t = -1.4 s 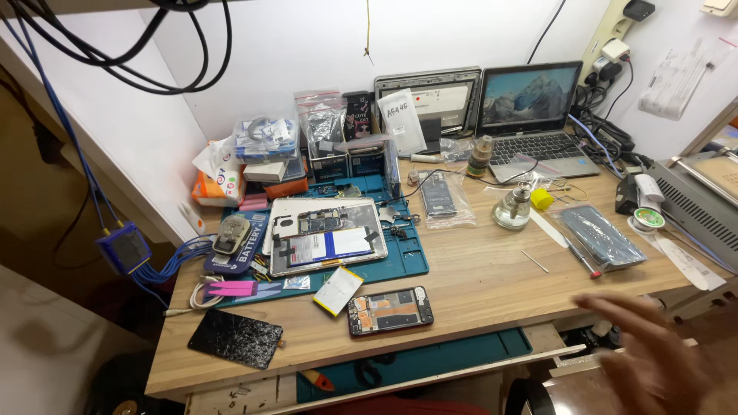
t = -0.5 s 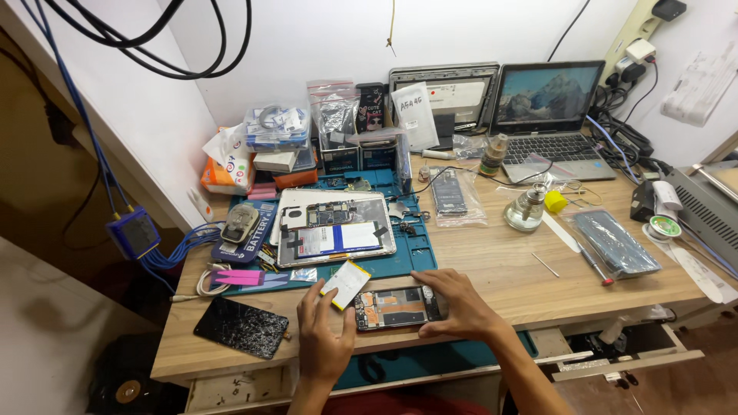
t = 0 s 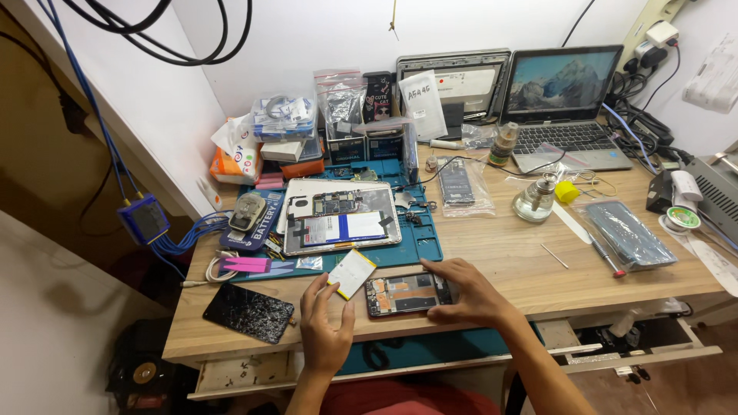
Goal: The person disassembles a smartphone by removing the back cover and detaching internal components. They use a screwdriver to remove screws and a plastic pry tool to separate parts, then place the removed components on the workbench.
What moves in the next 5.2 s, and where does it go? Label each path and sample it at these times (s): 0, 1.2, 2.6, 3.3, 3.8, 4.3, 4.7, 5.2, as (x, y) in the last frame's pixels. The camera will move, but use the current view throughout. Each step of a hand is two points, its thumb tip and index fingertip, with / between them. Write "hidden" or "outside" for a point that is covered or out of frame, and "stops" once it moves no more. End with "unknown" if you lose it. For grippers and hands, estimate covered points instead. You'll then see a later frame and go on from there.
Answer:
white battery with yellow edges: (352, 273) (347, 281) (334, 278) (330, 273) (327, 277) (329, 288) (329, 290) (318, 283)
left hand: (348, 303)/(338, 285) (350, 297)/(323, 269) (338, 286)/(337, 268) (332, 280)/(330, 263) (333, 282)/(329, 268) (332, 290)/(317, 274) (333, 293)/(318, 277) (311, 291)/(308, 288)

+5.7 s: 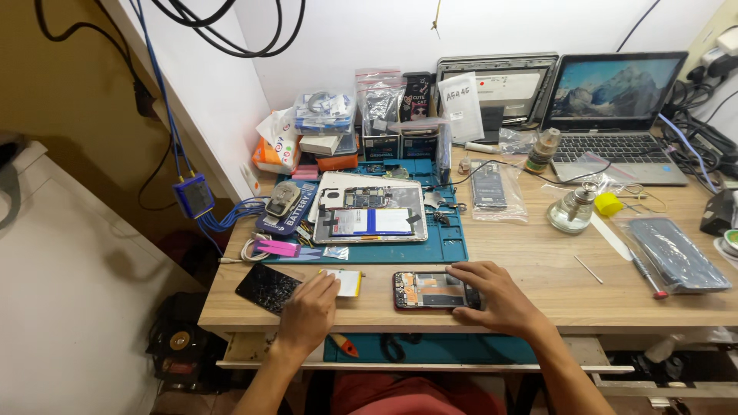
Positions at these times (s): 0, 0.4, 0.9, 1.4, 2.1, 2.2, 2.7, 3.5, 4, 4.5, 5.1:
phone chassis with orange flex cables: (436, 290) (436, 290) (437, 278) (419, 267) (398, 267) (401, 270) (411, 276) (374, 270) stops
left hand: (330, 296)/(340, 281) (335, 300)/(344, 282) (362, 295)/(369, 279) (399, 277)/(424, 263) (380, 251)/(400, 242) (400, 274)/(399, 245) (407, 286)/(414, 249) (340, 256)/(383, 246) stops
right hand: (454, 311)/(447, 271) (456, 314)/(439, 261) (455, 301)/(448, 244) (434, 291)/(437, 239) (409, 312)/(419, 282) (411, 317)/(421, 286) (417, 322)/(433, 297) (446, 310)/(441, 274) (432, 297)/(447, 275) (437, 295)/(441, 256) (438, 297)/(432, 261)

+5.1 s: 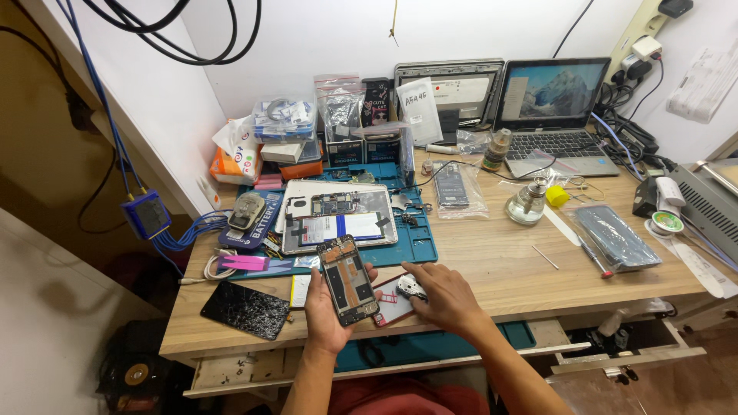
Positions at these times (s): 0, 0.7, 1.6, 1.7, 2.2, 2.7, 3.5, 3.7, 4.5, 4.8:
phone chassis with orange flex cables: (347, 280) (344, 279) (349, 280) (351, 280) (353, 280) (365, 284) (370, 289) (376, 288) (428, 292) (420, 294)
red phone back cover: (401, 296) (400, 296) (432, 290) (447, 282) (475, 253) stops
black and silver motherboard cover plate: (412, 288) (399, 297) (425, 288) (439, 279) (468, 247) stops
left hand: (314, 268)/(355, 256) (310, 270)/(352, 255) (317, 270)/(355, 255) (319, 268)/(357, 256) (323, 269)/(362, 257) (364, 287)/(368, 265) (366, 277)/(377, 265) (365, 275)/(377, 261) (311, 294)/(305, 273) (397, 316)/(391, 285)
right hand: (412, 298)/(404, 263) (406, 302)/(383, 272) (447, 312)/(436, 264) (462, 303)/(455, 255) (480, 273)/(490, 230) (402, 306)/(399, 280) (404, 279)/(402, 273) (399, 293)/(398, 277) (446, 314)/(430, 266) (438, 318)/(427, 269)

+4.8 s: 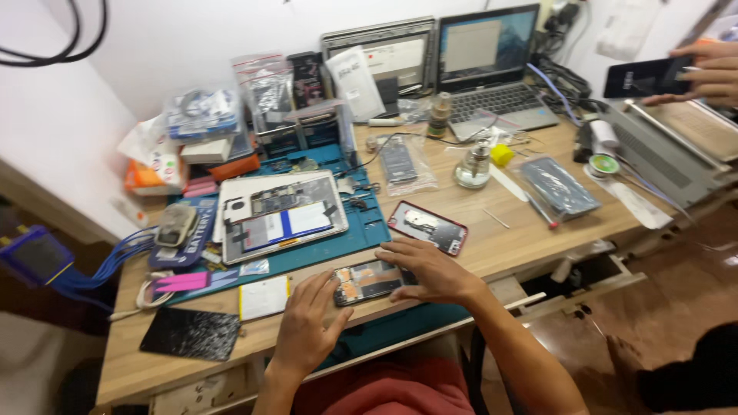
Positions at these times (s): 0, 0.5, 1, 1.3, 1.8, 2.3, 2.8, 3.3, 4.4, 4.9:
phone chassis with orange flex cables: (374, 280) (373, 279) (373, 279) (367, 282) (371, 283) (362, 279) (347, 292) (348, 318) (353, 324) (353, 324)
screwdriver with red cap: (539, 206) (529, 195) (380, 253) (349, 261) (356, 256) (360, 258) (381, 284) (411, 266) (369, 278) (366, 278)
left hand: (351, 310)/(340, 280) (355, 303)/(335, 263) (352, 309)/(322, 260) (351, 313)/(319, 262) (352, 312)/(317, 258) (337, 307)/(315, 253) (337, 282)/(340, 265) (342, 301)/(351, 283) (347, 306)/(356, 292) (345, 304)/(354, 291)
right hand: (394, 302)/(375, 254) (534, 209)/(537, 214) (389, 258)/(383, 252) (370, 257)/(368, 255) (371, 255)/(371, 254) (362, 267)/(360, 255) (364, 289)/(359, 289) (391, 265)/(379, 274) (357, 277)/(350, 272) (357, 280)/(348, 273)

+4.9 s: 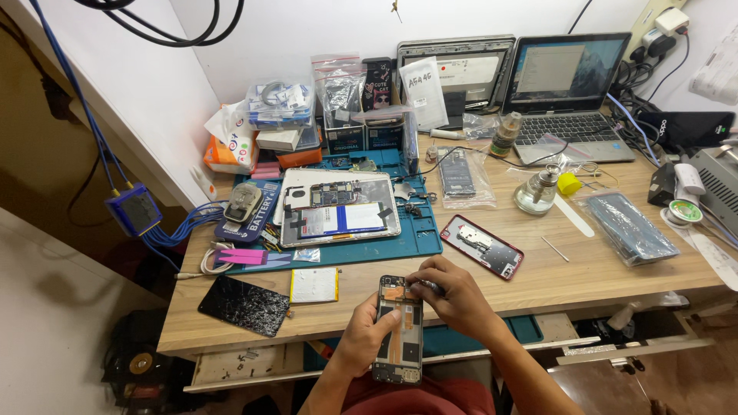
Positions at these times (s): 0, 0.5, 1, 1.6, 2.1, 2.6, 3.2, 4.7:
screwdriver with red cap: (429, 287) (429, 296) (427, 299) (442, 291) (436, 289) (429, 303) (429, 290) (416, 297)
left hand: (398, 308)/(408, 297) (398, 303)/(404, 290) (400, 302)/(401, 291) (402, 303)/(402, 289) (403, 302)/(404, 293) (392, 292)/(404, 283) (399, 300)/(409, 296) (406, 300)/(415, 298)
right hand: (414, 287)/(406, 278) (414, 296)/(408, 291) (415, 297)/(404, 292) (417, 290)/(406, 282) (406, 297)/(403, 282) (410, 304)/(408, 271) (416, 285)/(408, 274) (409, 305)/(406, 295)

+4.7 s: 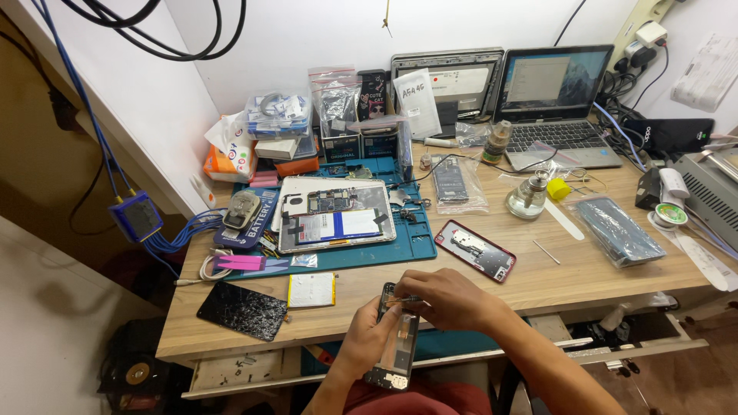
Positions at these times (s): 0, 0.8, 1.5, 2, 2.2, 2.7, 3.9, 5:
screwdriver with red cap: (411, 300) (406, 298) (411, 291) (471, 240) (470, 236) (474, 238) (435, 288) (420, 284)
left hand: (400, 303)/(409, 301) (407, 308)/(408, 317) (395, 302)/(406, 303) (392, 298)/(405, 300) (392, 299)/(404, 301) (392, 298)/(405, 298) (392, 300)/(403, 300) (397, 303)/(405, 305)
right hand: (404, 308)/(401, 298) (416, 302)/(407, 299) (419, 296)/(399, 290) (468, 249)/(457, 233) (470, 240)/(461, 226) (472, 243)/(463, 228) (420, 287)/(421, 290) (410, 293)/(409, 295)

